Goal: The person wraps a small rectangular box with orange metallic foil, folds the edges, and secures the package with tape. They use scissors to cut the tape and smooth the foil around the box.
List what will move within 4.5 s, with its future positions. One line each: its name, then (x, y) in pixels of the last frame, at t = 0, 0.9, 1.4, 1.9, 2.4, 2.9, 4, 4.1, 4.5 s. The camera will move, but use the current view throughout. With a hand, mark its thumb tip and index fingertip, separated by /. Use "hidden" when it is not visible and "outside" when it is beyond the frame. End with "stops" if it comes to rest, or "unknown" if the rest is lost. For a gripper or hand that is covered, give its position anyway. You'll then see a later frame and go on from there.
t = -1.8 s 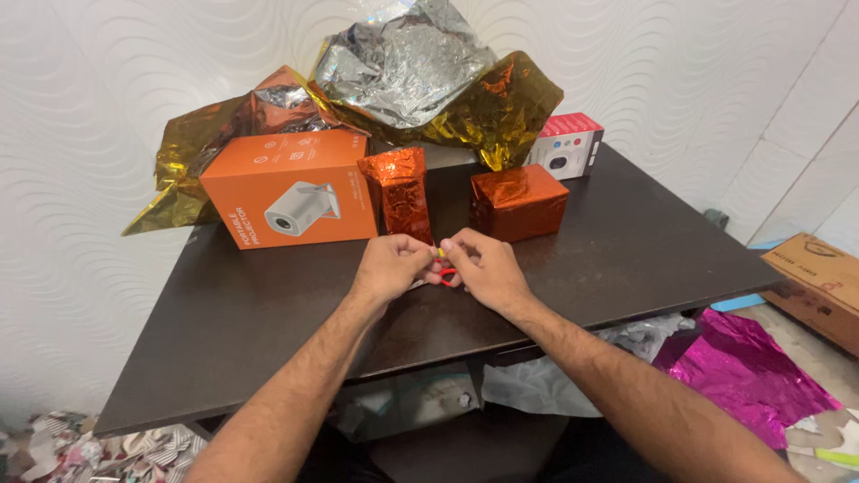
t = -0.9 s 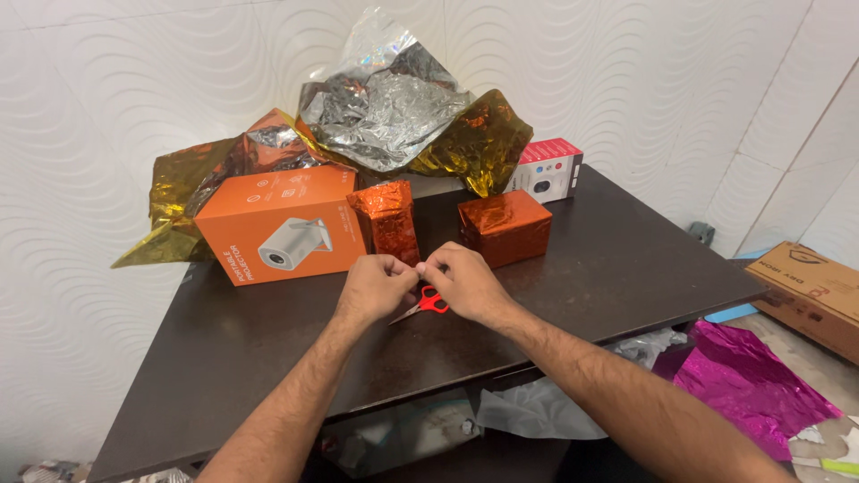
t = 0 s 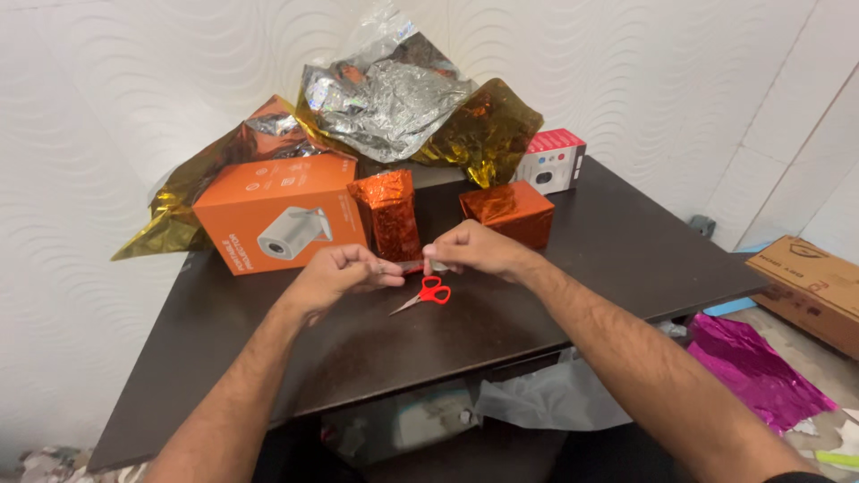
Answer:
small tape roll: (436, 266) (450, 273) (454, 283) (442, 285) (432, 267) (397, 293) (409, 313) (411, 315) (402, 301)
red-handled scissors: (425, 294) (425, 294) (425, 294) (425, 294) (425, 294) (431, 298) (456, 280) stops
left hand: (371, 260)/(375, 272) (376, 273)/(382, 280) (381, 290)/(384, 293) (416, 256)/(410, 260) (399, 221)/(390, 222) (390, 238)/(380, 238) (389, 249)/(385, 247) stops
right hand: (428, 252)/(434, 276) (455, 273)/(452, 269) (455, 291)/(445, 277) (450, 292)/(437, 271) (438, 273)/(428, 251) (439, 281)/(429, 268) (473, 282)/(479, 270) (470, 285)/(479, 269) (474, 292)/(488, 266)

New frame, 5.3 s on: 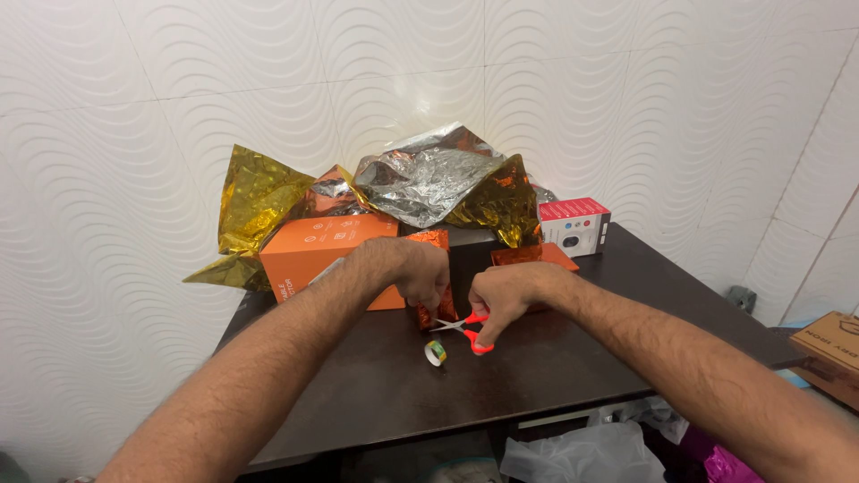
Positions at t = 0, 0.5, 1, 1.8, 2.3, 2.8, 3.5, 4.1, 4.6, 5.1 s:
small tape roll: (436, 353) (433, 352) (426, 343) (420, 323) (420, 323) (420, 323) (420, 323) (420, 323) (420, 323) hidden
red-handled scissors: (466, 329) (470, 326) (490, 320) (485, 331) stops
narrow orange foil-wrapped package: (438, 286) (438, 286) (438, 286) (438, 286) (438, 286) (438, 286) (438, 286) (438, 286) (438, 286) (425, 271)
left hand: (427, 310)/(426, 306) (423, 303)/(423, 302) (406, 299)/(404, 298) (430, 289)/(430, 298) (431, 280)/(434, 290) (432, 280)/(432, 290) (431, 281)/(433, 290) (426, 288)/(430, 299) (411, 275)/(421, 284) (433, 292)/(400, 286)
right hand: (485, 350)/(502, 322) (488, 335)/(495, 321) (505, 335)/(527, 325) (454, 271)/(430, 288) (454, 287)/(441, 298) (461, 286)/(452, 294) (460, 286)/(453, 284) (462, 295)/(459, 302) (475, 292)/(474, 301) (462, 290)/(459, 293)

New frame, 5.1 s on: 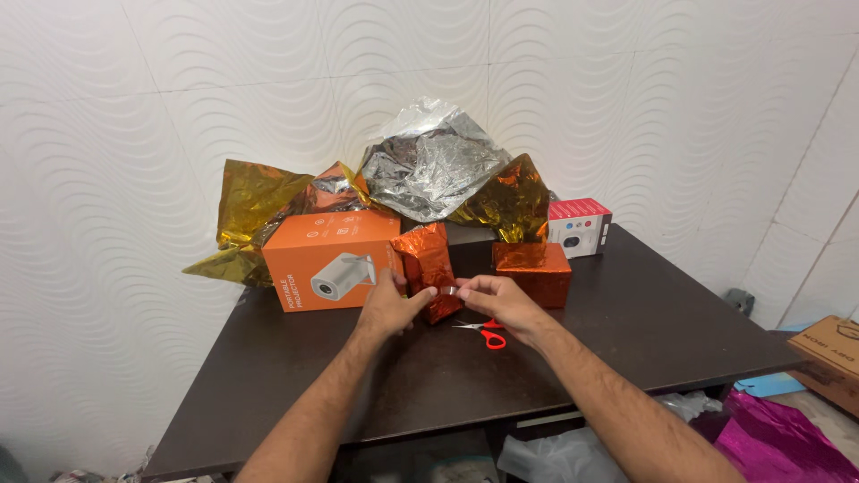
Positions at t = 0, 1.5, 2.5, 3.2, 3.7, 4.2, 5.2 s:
narrow orange foil-wrapped package: (428, 272) (436, 298) (435, 299) (432, 303) (435, 307) stops
piece of clear tape: (450, 290) hidden hidden (454, 258) (453, 257) hidden hidden
left hand: (434, 292)/(401, 285) (427, 288)/(414, 281) (432, 296)/(417, 269) (418, 273)/(404, 256) (423, 273)/(424, 270) (427, 277)/(428, 274) (432, 280)/(434, 274)
right hand: (464, 291)/(460, 294) (458, 263)/(456, 267) (479, 256)/(473, 257) (462, 272)/(458, 273) (468, 272)/(463, 271) (456, 252)/(454, 253) (460, 243)/(459, 245)

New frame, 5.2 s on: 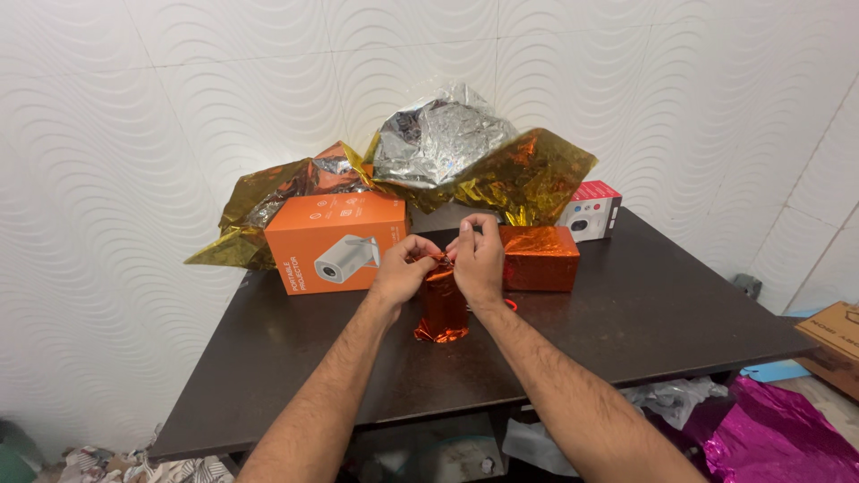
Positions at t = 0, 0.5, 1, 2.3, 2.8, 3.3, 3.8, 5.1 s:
piece of clear tape: hidden hidden hidden (470, 232) (488, 225) (462, 230) (442, 248) hidden
left hand: (435, 262)/(437, 256) (428, 264)/(433, 256) (426, 262)/(434, 260) (431, 280)/(441, 264) (422, 278)/(436, 262) stops
right hand: (464, 225)/(463, 226) (465, 225)/(464, 226) (464, 225)/(463, 226) (479, 243)/(477, 241) (496, 231)/(493, 231) (482, 232)/(473, 226) (457, 247)/(445, 243) (458, 284)/(447, 263)

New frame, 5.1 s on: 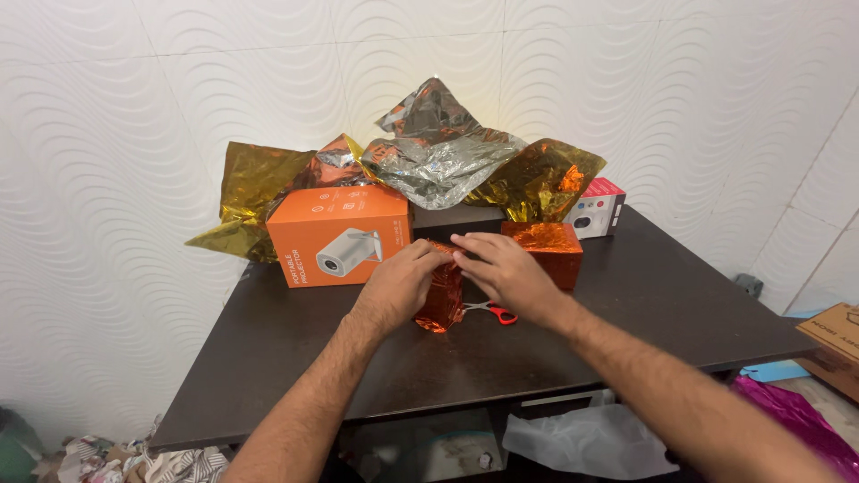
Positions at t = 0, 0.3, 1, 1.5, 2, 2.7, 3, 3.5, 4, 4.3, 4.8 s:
narrow orange foil-wrapped package: (440, 288) (444, 288) (443, 284) (445, 282) (449, 283) (449, 285) (449, 285) (446, 285) (447, 284) (447, 283) (443, 267)
left hand: (428, 275)/(447, 258) (432, 271)/(447, 257) (428, 273)/(448, 256) (431, 273)/(449, 258) (433, 274)/(453, 256) (443, 268)/(444, 245) (433, 272)/(432, 251) (441, 269)/(439, 251) (440, 265)/(441, 247) (443, 267)/(441, 248) (445, 239)/(438, 214)
right hand: (466, 277)/(456, 256) (459, 291)/(456, 257) (465, 284)/(469, 250) (447, 286)/(443, 249) (479, 243)/(482, 219) (459, 273)/(451, 251) (464, 271)/(452, 254) (463, 267)/(449, 253) (460, 264)/(448, 251) (460, 267)/(447, 252) (468, 235)/(462, 221)

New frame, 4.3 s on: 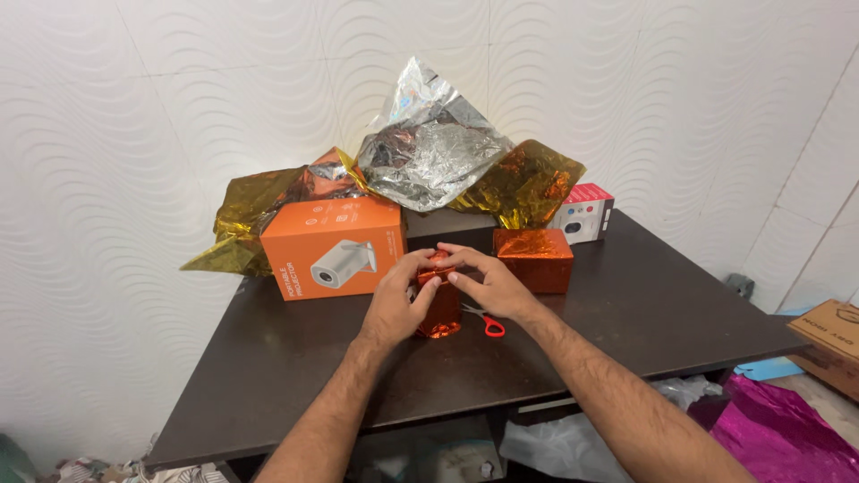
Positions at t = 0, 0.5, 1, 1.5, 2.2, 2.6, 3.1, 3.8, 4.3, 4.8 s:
small tape roll: hidden hidden (402, 292) (418, 258) (424, 258) (425, 259) (419, 259) stops
narrow orange foil-wrapped package: (439, 295) (434, 280) (461, 313) (442, 327) (423, 328) stops
left hand: (435, 280)/(432, 260) (436, 252)/(428, 227) (412, 294)/(394, 296) (409, 263)/(418, 259) (421, 257)/(427, 258) (421, 257)/(428, 259) (413, 258)/(419, 262) stops
right hand: (453, 279)/(439, 265) (459, 247)/(453, 233) (466, 265)/(466, 266) (449, 280)/(447, 282) (448, 259)/(439, 256) (444, 258)/(439, 258) (448, 267)/(443, 270) (431, 261)/(428, 264) stops

